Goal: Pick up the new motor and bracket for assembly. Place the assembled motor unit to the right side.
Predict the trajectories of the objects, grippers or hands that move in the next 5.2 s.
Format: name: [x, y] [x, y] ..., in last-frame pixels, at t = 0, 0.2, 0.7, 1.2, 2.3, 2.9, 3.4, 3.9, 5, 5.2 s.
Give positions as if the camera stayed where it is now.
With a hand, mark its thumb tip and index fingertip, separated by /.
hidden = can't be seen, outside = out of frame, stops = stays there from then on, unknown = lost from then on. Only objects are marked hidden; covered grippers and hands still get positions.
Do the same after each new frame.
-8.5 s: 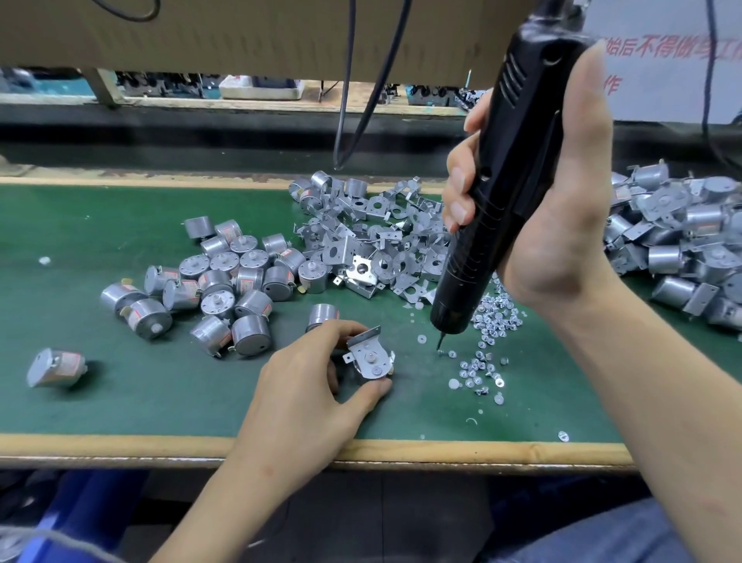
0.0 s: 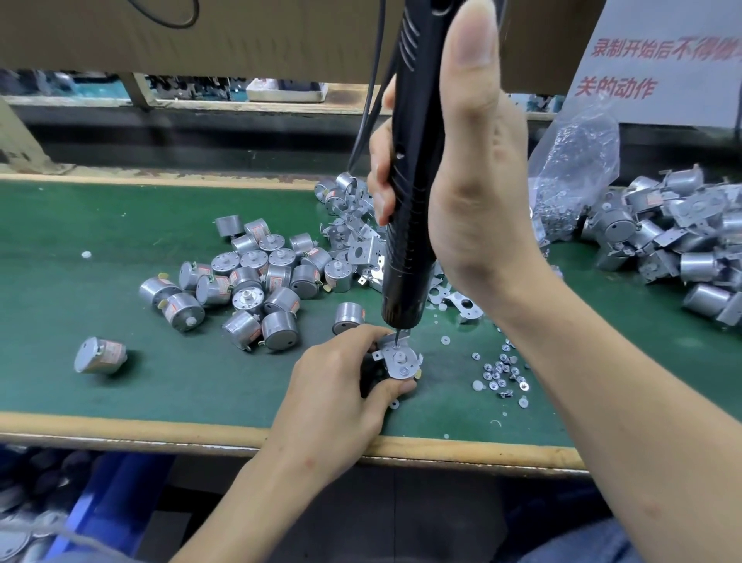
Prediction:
black electric screwdriver: [420, 151] [421, 158] [420, 178] [490, 96] [490, 96] [499, 121] [536, 199] [515, 204] [532, 198] [530, 199]
silver cylindrical motor: [349, 317] [349, 317] [349, 317] [349, 317] [355, 331] [364, 343] stops
left hand: [408, 381]/[397, 344] [411, 380]/[399, 342] [411, 379]/[399, 338] [415, 375]/[403, 329] [368, 344]/[358, 322] [376, 360]/[367, 345] [375, 365]/[363, 346] [374, 367]/[362, 350] [379, 359]/[360, 346] [379, 362]/[362, 348]
right hand: [451, 41]/[390, 117] [454, 35]/[391, 123] [439, 43]/[409, 124] [420, 307]/[439, 333] [726, 97]/[645, 140] [468, 185]/[464, 179] [597, 186]/[489, 258] [571, 192]/[472, 261] [589, 185]/[485, 254] [587, 188]/[483, 256]

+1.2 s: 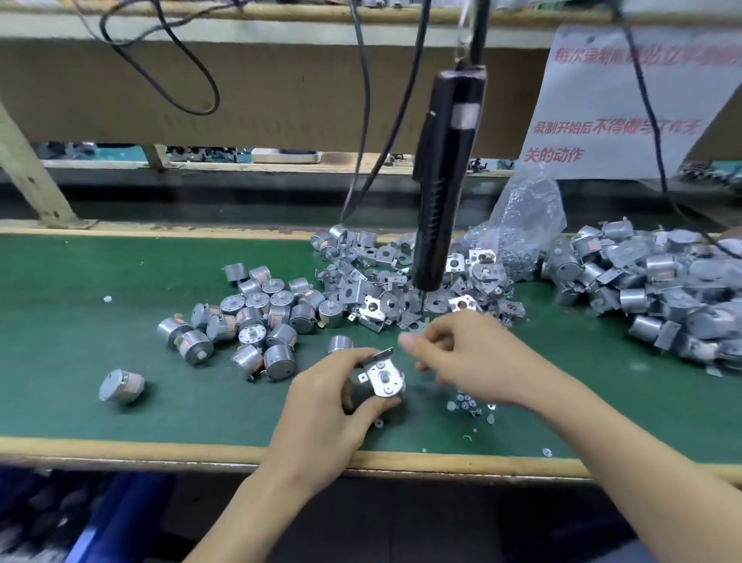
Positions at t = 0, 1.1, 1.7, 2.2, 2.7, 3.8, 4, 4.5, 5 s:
black electric screwdriver: [445, 176] [445, 176] [452, 191] [483, 249] [469, 252] [482, 247] [481, 249] [502, 221] [492, 230]
silver cylindrical motor: [340, 346] [344, 360] [351, 369] [353, 371] [353, 372] [353, 372] [354, 372] [363, 377] [363, 377]
metal mounting bracket: [371, 309] [371, 309] [371, 309] [371, 309] [371, 309] [371, 309] [371, 309] [371, 309] [352, 306]
left hand: [395, 396]/[384, 356] [356, 371]/[347, 351] [362, 386]/[354, 371] [362, 390]/[351, 372] [361, 391]/[350, 375] [365, 385]/[348, 373] [365, 387]/[350, 374] [376, 326]/[366, 303] [396, 318]/[409, 284]
right hand: [398, 337]/[416, 360] [610, 176]/[566, 203] [428, 240]/[426, 235] [522, 240]/[447, 295] [506, 244]/[436, 298] [518, 239]/[445, 292] [518, 241]/[444, 294] [543, 218]/[462, 270] [533, 224]/[456, 273]

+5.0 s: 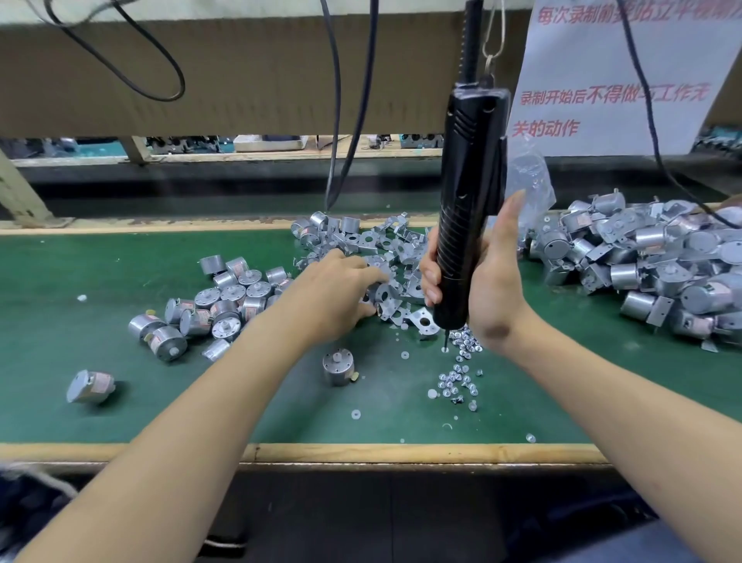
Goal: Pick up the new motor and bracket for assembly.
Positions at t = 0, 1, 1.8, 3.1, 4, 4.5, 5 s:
black electric screwdriver: [468, 207] [442, 205] [402, 180] [371, 178] [384, 162] [399, 153] [379, 163]
metal mounting bracket: [330, 295] [286, 291] [325, 337] [337, 357] [338, 355] [323, 339] [338, 361]
left hand: [377, 304]/[390, 269] [295, 274]/[299, 294] [337, 358]/[336, 317] [349, 381]/[344, 335] [350, 378]/[347, 332] [333, 360]/[330, 325] [351, 383]/[345, 336]
right hand: [508, 198]/[429, 255] [476, 196]/[402, 261] [435, 177]/[363, 246] [401, 184]/[322, 260] [415, 170]/[328, 232] [427, 164]/[348, 222] [405, 169]/[328, 232]

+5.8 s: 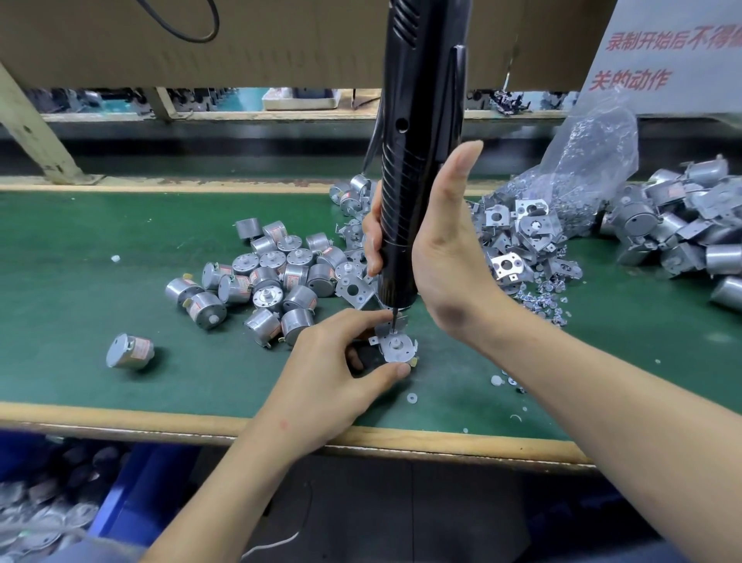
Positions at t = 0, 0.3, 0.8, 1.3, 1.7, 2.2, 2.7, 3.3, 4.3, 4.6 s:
black electric screwdriver: [417, 128] [413, 130] [420, 131] [412, 137] [418, 141] [469, 143] [581, 169] [562, 185] [555, 172] [560, 169]
right hand: [462, 150]/[368, 225] [456, 153]/[367, 230] [458, 146]/[371, 227] [454, 154]/[370, 233] [459, 147]/[371, 227] [510, 130]/[426, 212] [624, 172]/[516, 250] [604, 190]/[500, 260] [615, 172]/[490, 249] [614, 178]/[491, 242]

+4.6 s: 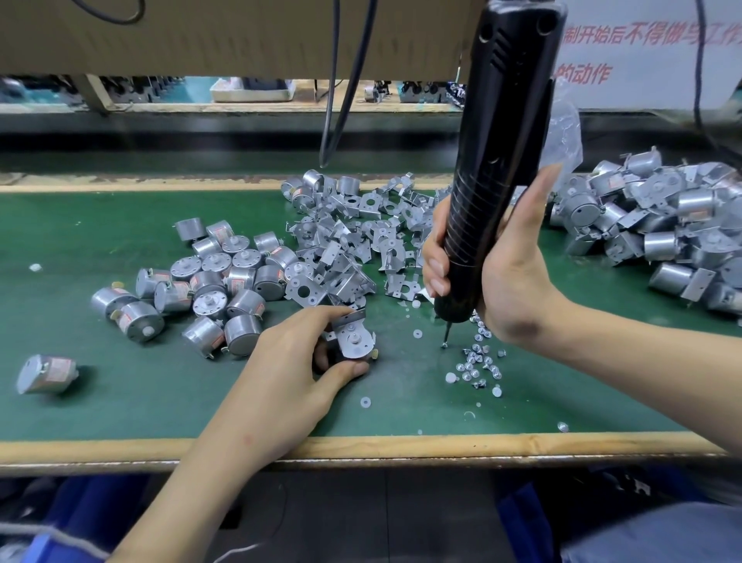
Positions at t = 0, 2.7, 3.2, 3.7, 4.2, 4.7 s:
black electric screwdriver: [496, 160] [379, 137] [376, 141] [386, 138] [457, 61] [457, 61]
silver cylindrical motor: [352, 347] [356, 346] [356, 346] [356, 344] [367, 337] [563, 186]
metal mounting bracket: [354, 337] [357, 340] [357, 340] [357, 337] [369, 331] [562, 179]
left hand: [366, 362]/[359, 307] [367, 357]/[365, 325] [368, 358]/[357, 332] [369, 356]/[358, 327] [367, 364]/[367, 308] [386, 355]/[377, 296]
right hand: [547, 169]/[434, 237] [409, 137]/[320, 249] [415, 159]/[329, 257] [348, 204]/[342, 237] [391, 335]/[394, 323] [546, 195]/[537, 196]

